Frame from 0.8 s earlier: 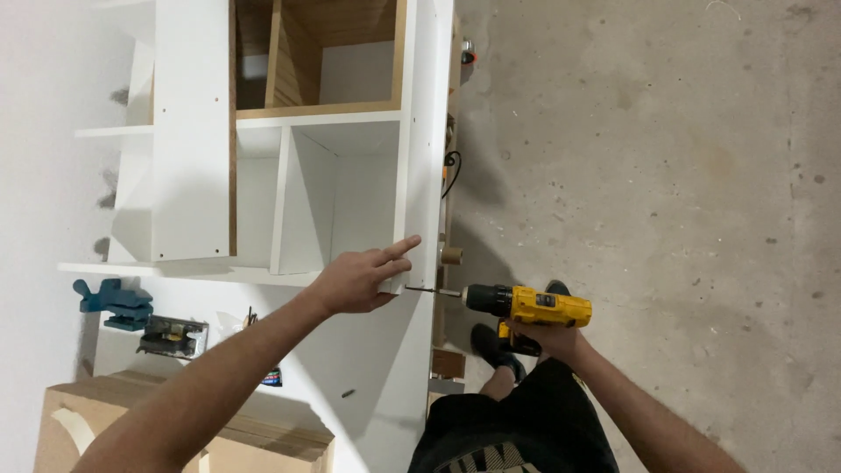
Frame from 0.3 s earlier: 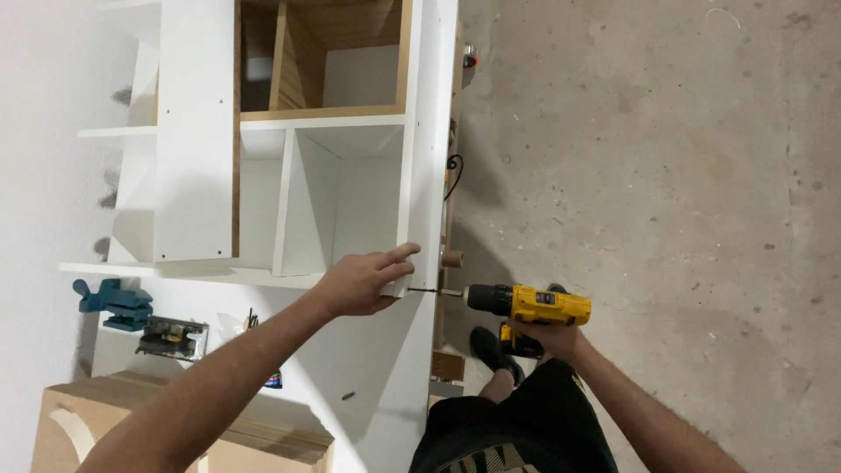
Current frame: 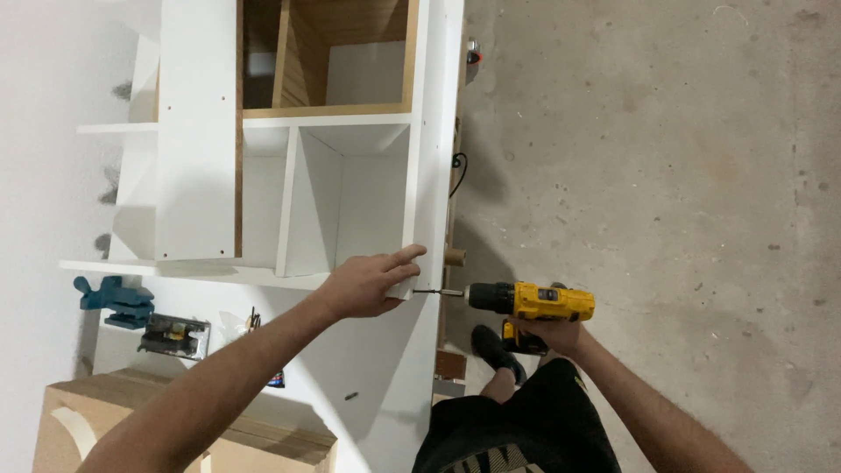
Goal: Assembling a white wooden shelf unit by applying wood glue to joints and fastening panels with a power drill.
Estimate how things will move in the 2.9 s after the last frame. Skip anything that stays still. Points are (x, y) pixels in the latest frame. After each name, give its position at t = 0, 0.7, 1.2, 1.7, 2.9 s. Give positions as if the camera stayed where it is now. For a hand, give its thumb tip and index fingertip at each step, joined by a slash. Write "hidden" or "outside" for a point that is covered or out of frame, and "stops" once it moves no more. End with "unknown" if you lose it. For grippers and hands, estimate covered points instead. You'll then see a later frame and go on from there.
left hand: (395, 300)/(418, 272) (399, 293)/(414, 279) (408, 317)/(416, 279) (413, 300)/(413, 285) (414, 299)/(416, 288)
right hand: (498, 312)/(522, 329) (503, 320)/(524, 334) (500, 322)/(516, 332) (500, 320)/(519, 326) (508, 323)/(513, 313)

